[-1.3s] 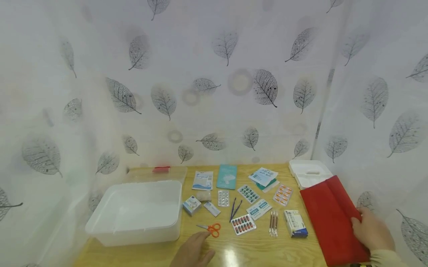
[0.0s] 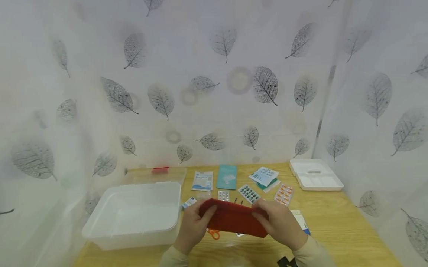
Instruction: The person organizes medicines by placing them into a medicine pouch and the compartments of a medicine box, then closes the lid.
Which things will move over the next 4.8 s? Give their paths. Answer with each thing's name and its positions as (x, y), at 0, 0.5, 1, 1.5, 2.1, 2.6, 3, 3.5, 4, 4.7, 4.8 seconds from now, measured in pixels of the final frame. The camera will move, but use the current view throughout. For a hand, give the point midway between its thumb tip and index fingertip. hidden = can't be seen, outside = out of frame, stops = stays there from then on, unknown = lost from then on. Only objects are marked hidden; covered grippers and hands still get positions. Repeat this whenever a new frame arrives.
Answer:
red zippered medicine pouch: (235, 218) (231, 199) (238, 206) (248, 192) (226, 193) (213, 211) (209, 221) (211, 221) (221, 221) (233, 216) (236, 218)
left hand: (216, 204) (203, 195) (206, 194) (218, 201) (241, 213) (243, 224) (243, 232) (244, 232) (248, 233) (233, 220) (230, 218)
right hand: (253, 213) (268, 190) (267, 193) (263, 190) (247, 202) (238, 222) (238, 226) (243, 230) (250, 226) (265, 213) (267, 211)

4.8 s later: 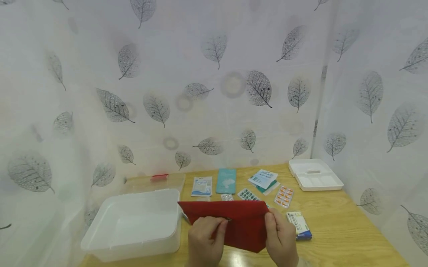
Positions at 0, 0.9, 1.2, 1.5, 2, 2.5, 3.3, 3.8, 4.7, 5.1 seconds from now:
red zippered medicine pouch: (231, 221) (236, 216) (240, 216) (244, 215) (253, 215) (246, 222) (239, 222) (246, 228) (244, 214) (237, 216)
left hand: (227, 222) (212, 215) (209, 215) (208, 215) (204, 215) (209, 210) (212, 212) (221, 226) (221, 220) (211, 215)
right hand: (264, 213) (277, 205) (281, 205) (286, 203) (295, 200) (285, 201) (273, 201) (275, 198) (265, 193) (257, 204)

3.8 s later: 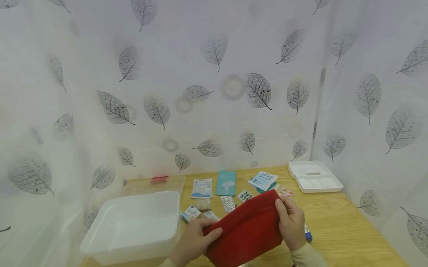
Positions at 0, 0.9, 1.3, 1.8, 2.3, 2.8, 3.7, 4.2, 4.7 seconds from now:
red zippered medicine pouch: (246, 230) (244, 215) (238, 217) (235, 226) (235, 232) (236, 237) (228, 212) stops
left hand: (222, 227) (222, 222) (211, 216) (209, 221) (209, 225) (209, 224) (202, 209) stops
right hand: (275, 199) (265, 195) (257, 206) (262, 207) (259, 217) (260, 215) (266, 191) (276, 171) (267, 180)

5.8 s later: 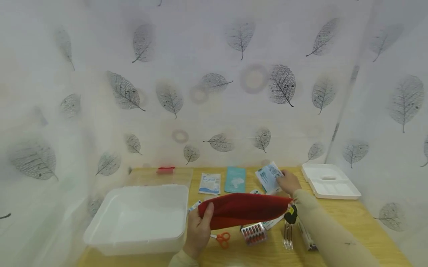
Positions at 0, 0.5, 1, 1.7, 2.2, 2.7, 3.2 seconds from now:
red zippered medicine pouch: (243, 210) (240, 208) (231, 212) (241, 213) (245, 216) (237, 211) (242, 215)
bunch of white and teal wipe sachets: (270, 177) (290, 155) (242, 202) (227, 221) (230, 223) (228, 220) (226, 225)
right hand: (280, 176) (295, 157) (259, 195) (234, 221) (231, 226) (234, 222) (233, 228)

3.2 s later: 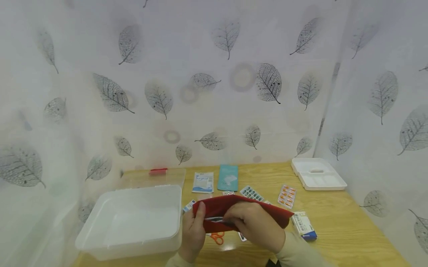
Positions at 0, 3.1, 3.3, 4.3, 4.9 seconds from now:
red zippered medicine pouch: (234, 210) (218, 242) (224, 240) (229, 233) (232, 236)
bunch of white and teal wipe sachets: (217, 220) (203, 252) (209, 246) (217, 234) hidden
teal flat packet: (228, 178) (234, 169) (245, 162) (245, 208) (244, 224)
left hand: (207, 203) (182, 242) (188, 233) (198, 221) (203, 224)
right hand: (225, 222) (245, 173) (254, 168) (264, 200) (257, 215)

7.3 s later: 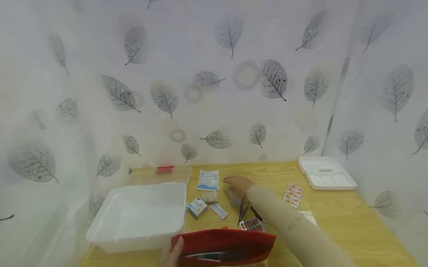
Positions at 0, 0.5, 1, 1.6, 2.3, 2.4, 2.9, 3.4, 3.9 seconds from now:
red zippered medicine pouch: hidden hidden (227, 247) (228, 245) (228, 246) (229, 246) (235, 239) (236, 228) (236, 226)
bunch of white and teal wipe sachets: hidden hidden (208, 255) (210, 254) (210, 254) (211, 254) (220, 244) (224, 228) hidden
white and blue flat packet: (208, 180) (209, 179) (235, 174) (243, 175) (239, 170) (240, 168) (249, 166) (255, 211) (247, 218)
right hand: (226, 186) (220, 194) (242, 186) (253, 179) (248, 174) (247, 170) (261, 167) (269, 203) (257, 212)

